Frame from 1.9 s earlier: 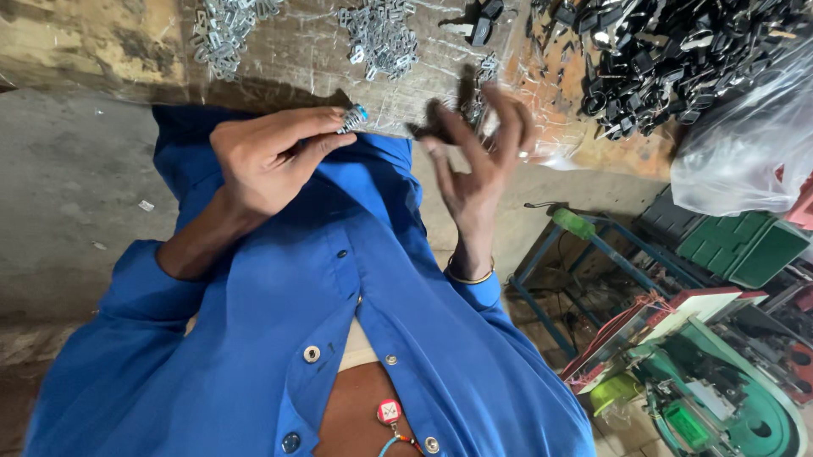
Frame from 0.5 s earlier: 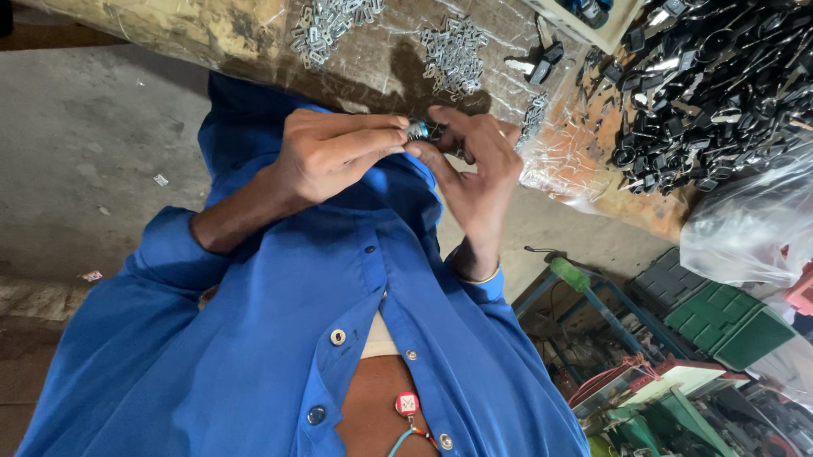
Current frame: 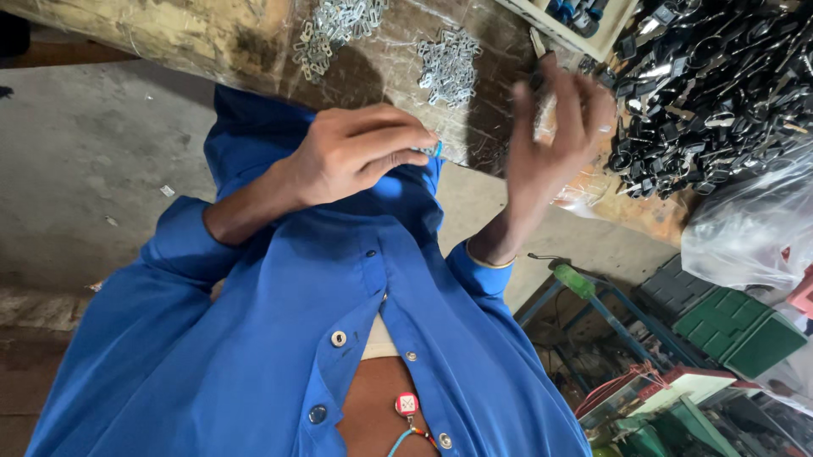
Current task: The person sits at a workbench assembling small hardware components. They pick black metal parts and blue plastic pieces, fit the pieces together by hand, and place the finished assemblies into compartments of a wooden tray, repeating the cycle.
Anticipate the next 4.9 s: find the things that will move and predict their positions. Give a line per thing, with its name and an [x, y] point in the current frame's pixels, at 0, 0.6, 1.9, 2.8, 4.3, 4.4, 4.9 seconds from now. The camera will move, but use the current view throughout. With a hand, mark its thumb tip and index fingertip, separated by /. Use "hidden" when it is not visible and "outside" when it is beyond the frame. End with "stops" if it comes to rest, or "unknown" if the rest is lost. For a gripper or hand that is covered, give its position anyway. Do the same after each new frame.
metal lock cylinder with blue cap: [431, 150] [418, 130] hidden hidden hidden hidden hidden
black-headed key: [541, 53] [457, 138] [650, 131] hidden hidden hidden hidden
left hand: [422, 159]/[430, 139] [409, 135]/[412, 116] [432, 165]/[439, 137] outside unknown
right hand: [509, 96]/[529, 83] [454, 151]/[467, 130] [641, 105]/[664, 95] [627, 118]/[631, 134] outside outside outside

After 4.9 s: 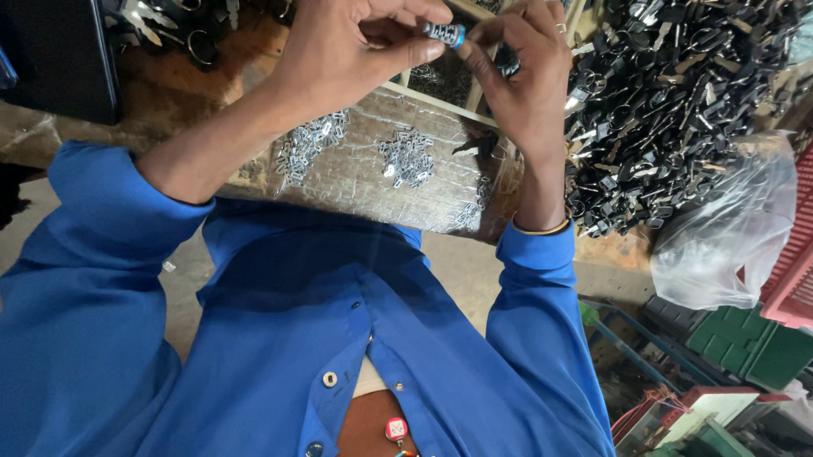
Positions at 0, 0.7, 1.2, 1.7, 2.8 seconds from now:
left hand: [438, 52]/[450, 11] [443, 48]/[437, 18] [445, 53]/[435, 21] [445, 52]/[434, 26] [440, 47]/[443, 15]
right hand: [465, 46]/[481, 37] [452, 37]/[461, 26] [455, 33]/[455, 28] [454, 40]/[462, 29] [467, 40]/[466, 25]

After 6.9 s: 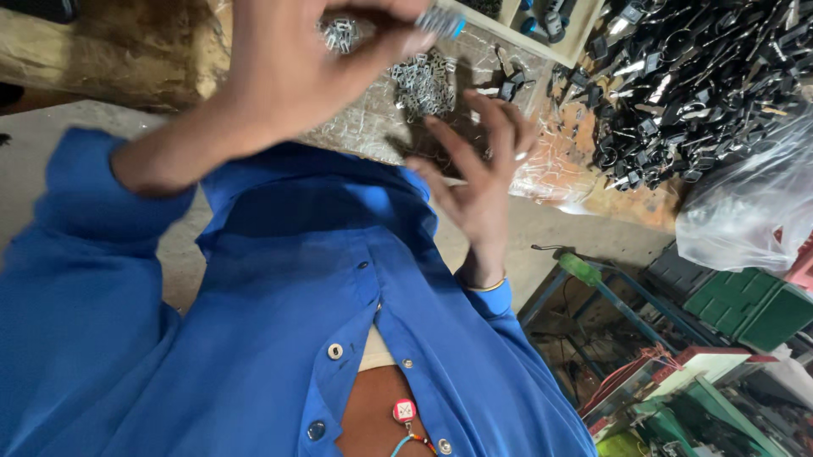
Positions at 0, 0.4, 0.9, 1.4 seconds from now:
metal lock cylinder with blue cap: [441, 23] [375, 151] [397, 159] [397, 164]
left hand: [392, 54]/[394, 36] [374, 162]/[372, 140] [384, 171]/[383, 154] [387, 174]/[383, 160]
right hand: [410, 161]/[434, 126] [410, 174]/[413, 167] [408, 166]/[430, 154] [480, 143]/[502, 123]

